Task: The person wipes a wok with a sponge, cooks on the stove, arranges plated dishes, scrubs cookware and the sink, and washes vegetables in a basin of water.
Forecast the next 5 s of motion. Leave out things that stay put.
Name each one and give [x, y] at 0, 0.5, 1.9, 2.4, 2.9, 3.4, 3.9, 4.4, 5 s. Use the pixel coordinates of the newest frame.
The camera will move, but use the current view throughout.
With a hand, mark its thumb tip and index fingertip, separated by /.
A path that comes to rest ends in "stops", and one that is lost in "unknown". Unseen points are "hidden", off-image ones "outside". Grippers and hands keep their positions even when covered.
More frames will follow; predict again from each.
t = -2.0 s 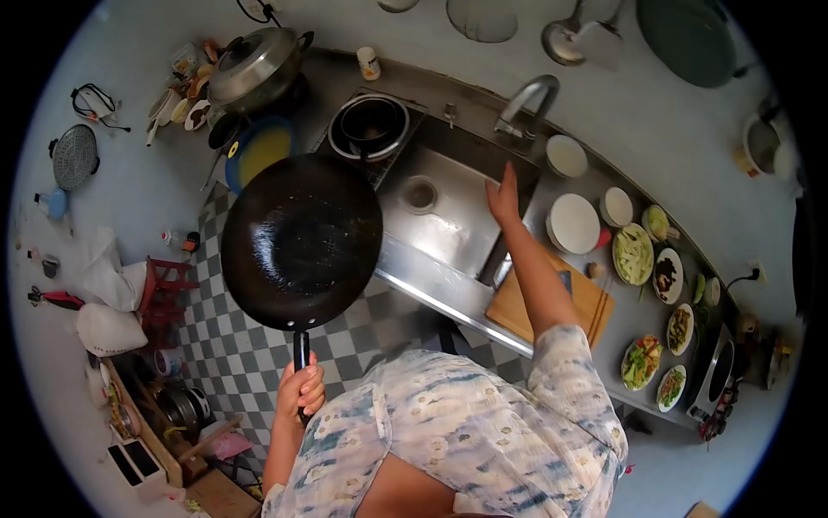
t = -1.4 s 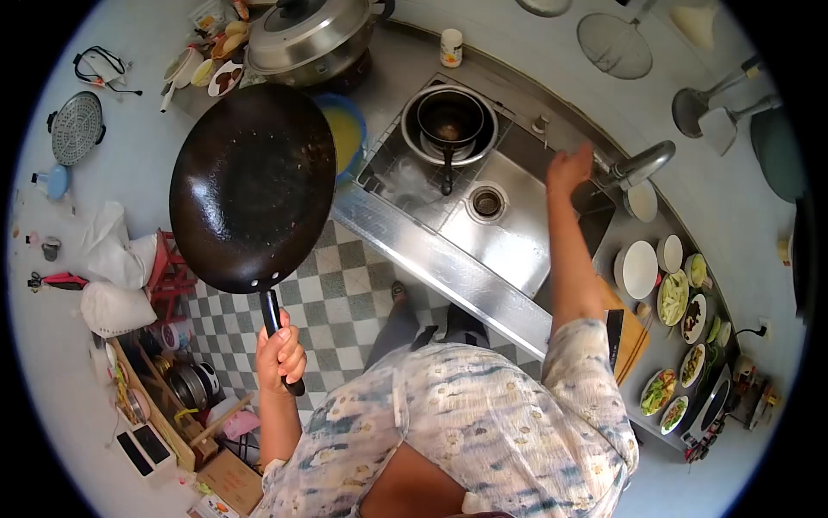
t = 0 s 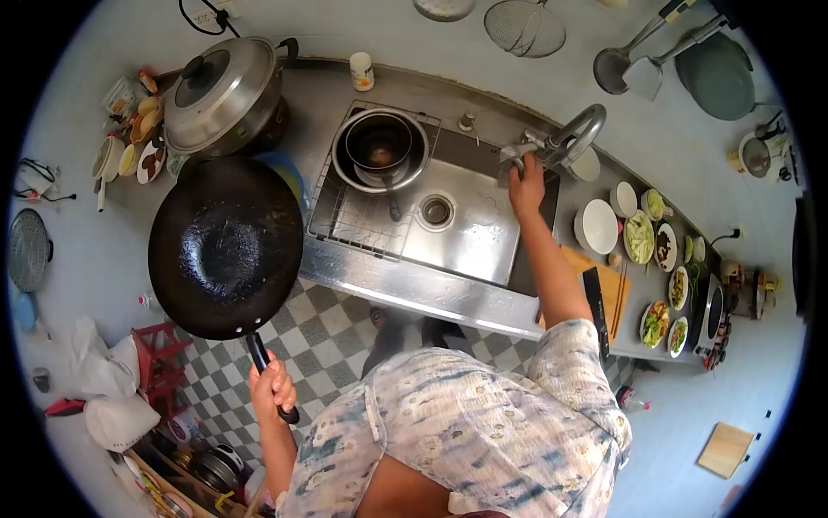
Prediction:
black wok: [226, 249] [206, 261] [177, 254] [182, 251] [184, 244] [169, 244] [190, 234] [193, 230] [183, 236]
gray dishcloth: [512, 157] [517, 148] [183, 216] [214, 204] [212, 268] [181, 257] [148, 244] [158, 249] [266, 180]
left hand: [272, 362]/[271, 359] [281, 344]/[275, 347] [240, 346]/[234, 347] [247, 343]/[241, 346] [248, 335]/[243, 337] [241, 336]/[234, 338] [256, 331]/[249, 332] [259, 330]/[252, 331] [250, 334]/[243, 335]
right hand: [514, 168]/[524, 154] [513, 155]/[517, 144] [180, 211]/[182, 196] [217, 224]/[209, 218] [233, 272]/[213, 275] [283, 209]/[273, 202] [157, 251]/[140, 234] [160, 261]/[154, 240] [276, 202]/[269, 194]

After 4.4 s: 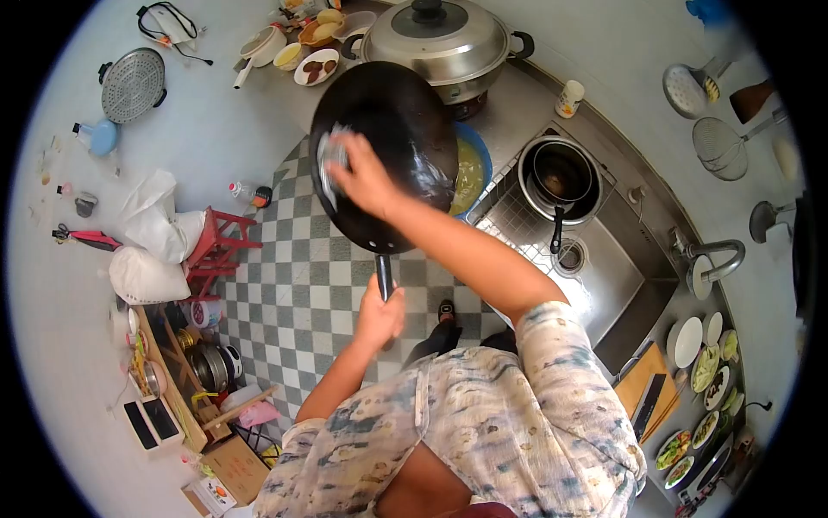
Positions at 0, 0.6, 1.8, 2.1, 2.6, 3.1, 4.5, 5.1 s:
black wok: [383, 158] [367, 158] [387, 151] [375, 147] [380, 139] [523, 191] [683, 477] outside
gray dishcloth: [335, 155] [454, 150] [386, 179] [457, 157] [458, 169] hidden hidden hidden
left hand: [403, 290]/[395, 288] [389, 289]/[382, 287] [408, 290]/[399, 288] [387, 293]/[379, 294] [398, 303]/[388, 302] [468, 334]/[462, 330] [632, 498]/[633, 501] outside
right hand: [331, 169]/[335, 143] [454, 175]/[449, 164] [396, 204]/[387, 189] [458, 178]/[451, 166] [467, 187]/[457, 167] [564, 285]/[565, 270] outside outside

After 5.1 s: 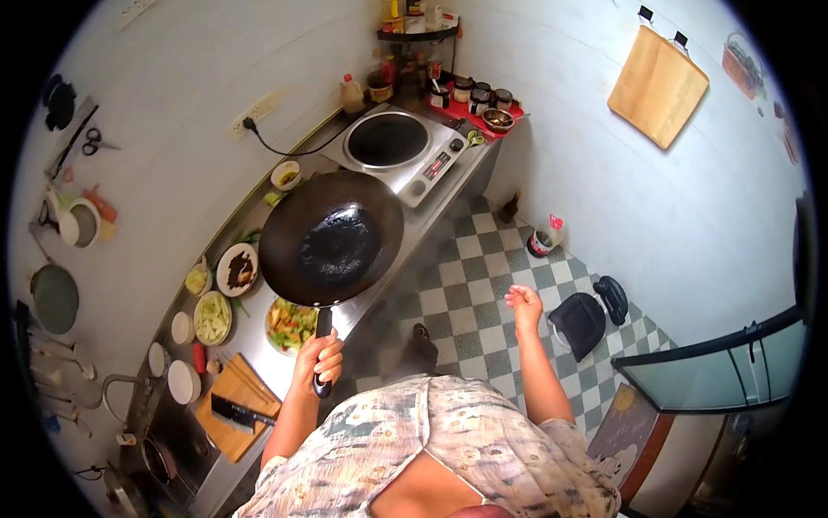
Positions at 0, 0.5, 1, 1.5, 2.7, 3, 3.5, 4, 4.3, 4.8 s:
black wok: [331, 238] [383, 143] [391, 133] [390, 132] [385, 131] stops
green and gray cleaning cloth: [475, 136] [475, 136] [466, 140] [458, 143] [386, 130] [397, 157] [407, 143] [417, 97] [436, 131] [410, 106]
left hand: [329, 336]/[331, 336] [390, 183]/[390, 183] [425, 155]/[424, 154] [426, 150]/[432, 151] [422, 150]/[430, 154] [424, 148]/[431, 152] [428, 146]/[433, 151] [430, 151]/[429, 156] [431, 155]/[427, 158] [414, 252]/[415, 252]
right hand: [515, 292]/[513, 287] [515, 193]/[512, 186] [461, 126]/[455, 113] [464, 136]/[457, 129] [393, 126]/[379, 121] [405, 150]/[395, 151] [424, 135]/[415, 140] [420, 89]/[414, 92] [441, 128]/[432, 123] [410, 94]/[404, 100]

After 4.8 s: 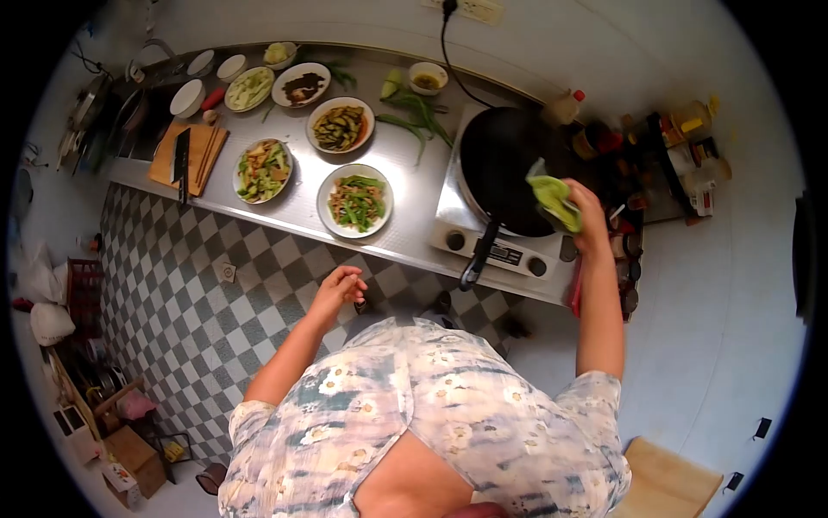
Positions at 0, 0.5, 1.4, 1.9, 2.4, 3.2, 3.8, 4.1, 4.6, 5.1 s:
green and gray cleaning cloth: [552, 198] [384, 150] [367, 160] [381, 169] stops
white plate of green pepper and meat stir-fry: [354, 201] [354, 201] [353, 202] [317, 201] [347, 188] [521, 176] [528, 177] [528, 171] [538, 173] [400, 130]
left hand: [355, 274]/[361, 273] [314, 285]/[319, 279] [325, 219]/[327, 215] [285, 226]/[288, 215] [267, 193]/[283, 184] [294, 218]/[302, 208] [268, 218]/[277, 208] [215, 232]/[223, 223] [204, 233]/[210, 225] [174, 260]/[180, 253]
right hand: [567, 192]/[556, 187] [388, 143]/[384, 139] [381, 158]/[376, 162] [346, 172]/[347, 170] [377, 199]/[380, 184] [532, 187]/[538, 192] [535, 205]/[537, 200] [531, 193]/[533, 190] [539, 197]/[544, 197] [408, 163]/[416, 157]

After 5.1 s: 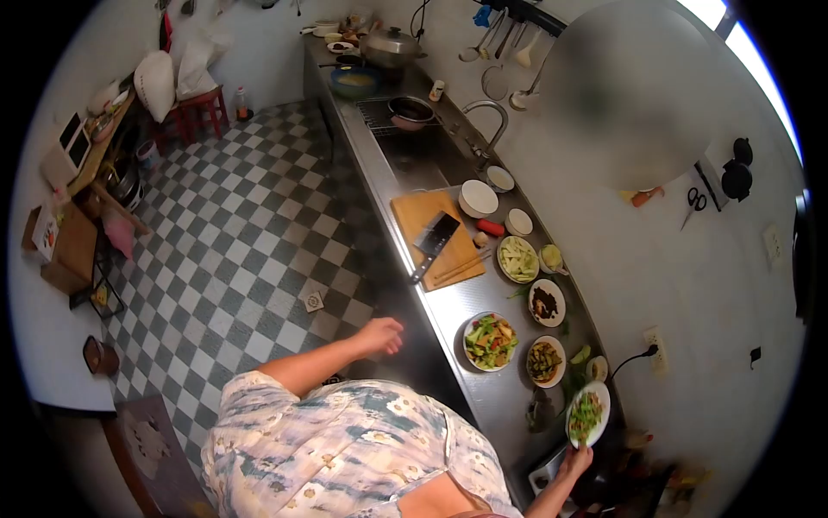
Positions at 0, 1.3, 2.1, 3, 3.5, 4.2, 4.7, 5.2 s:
white plate of green pepper and meat stir-fry: [587, 414] [599, 467] [586, 464] stops
pink and steel basin: [411, 114] [411, 114] [411, 114] [411, 114] [411, 114] [411, 114] [410, 114] [401, 82]
small black saucepan: [411, 109] [411, 109] [411, 109] [411, 109] [411, 109] [411, 109] [421, 98] [443, 101]
left hand: [394, 332]/[401, 332] [458, 393]/[460, 390] [452, 380]/[455, 376] [324, 272]/[330, 270] [330, 161]/[333, 163] [375, 104]/[378, 107] [391, 108]/[390, 109] [388, 81]/[387, 80]
right hand: [582, 440]/[584, 438] [593, 484]/[591, 488] [578, 481]/[578, 480] [469, 287]/[467, 277] [407, 170]/[406, 165] [393, 115]/[394, 121] [400, 99]/[398, 102] [416, 100]/[414, 104]

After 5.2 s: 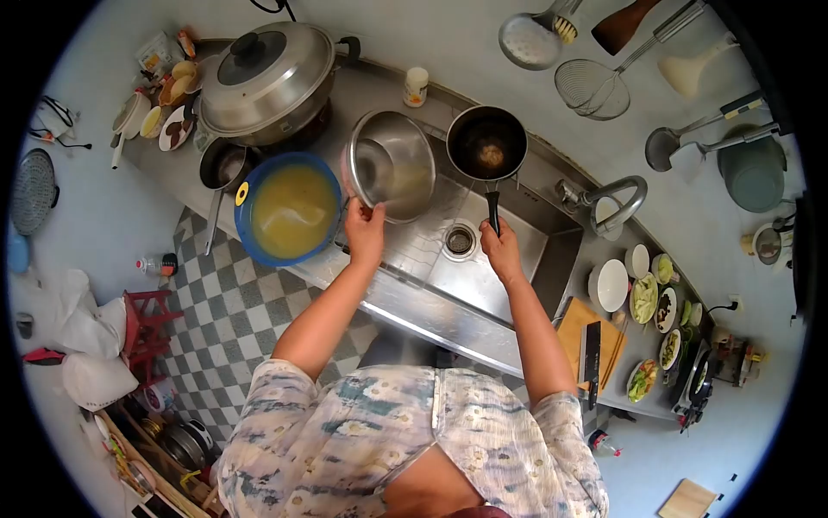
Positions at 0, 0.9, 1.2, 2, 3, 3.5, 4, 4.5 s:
pink and steel basin: [389, 166] [500, 197] [531, 268] [641, 412] [703, 395] [709, 377] [702, 376] [706, 385]
small black saucepan: [486, 144] [399, 204] [396, 174] [396, 174] hidden hidden hidden hidden
left hand: [381, 204]/[376, 203] [442, 216]/[443, 219] [504, 281]/[509, 280] [640, 447]/[642, 451] [697, 406]/[699, 409] [706, 398]/[708, 394] [701, 402]/[701, 394] [698, 401]/[700, 393]
right hand: [483, 224]/[483, 232] [452, 277]/[464, 268] [495, 321]/[502, 311] [619, 452]/[612, 445] [697, 419]/[698, 413] [705, 393]/[704, 390] [701, 388]/[699, 386] [716, 396]/[719, 392]

